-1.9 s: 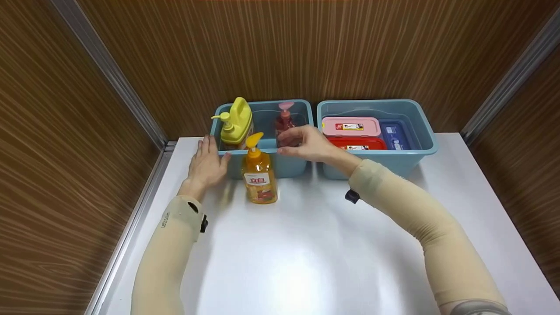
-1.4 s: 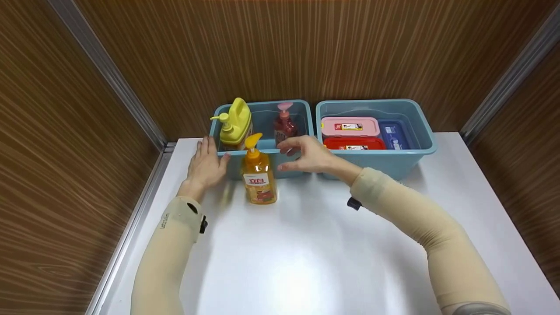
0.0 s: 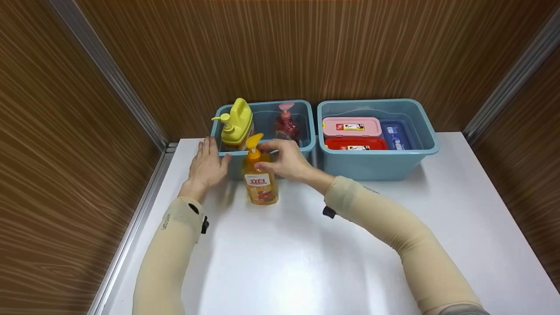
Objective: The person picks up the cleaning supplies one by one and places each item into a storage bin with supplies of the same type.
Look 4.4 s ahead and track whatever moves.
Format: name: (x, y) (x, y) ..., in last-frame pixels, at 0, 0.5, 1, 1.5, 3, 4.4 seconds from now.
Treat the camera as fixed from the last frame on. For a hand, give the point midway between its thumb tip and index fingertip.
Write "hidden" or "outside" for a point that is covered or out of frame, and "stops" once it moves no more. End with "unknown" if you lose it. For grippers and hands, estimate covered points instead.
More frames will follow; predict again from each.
orange dish soap pump bottle: (260, 177) (259, 177) (260, 177) (260, 177) (263, 177) (257, 142)
right hand: (261, 155) (257, 152) (257, 153) (258, 154) (261, 150) (257, 107)

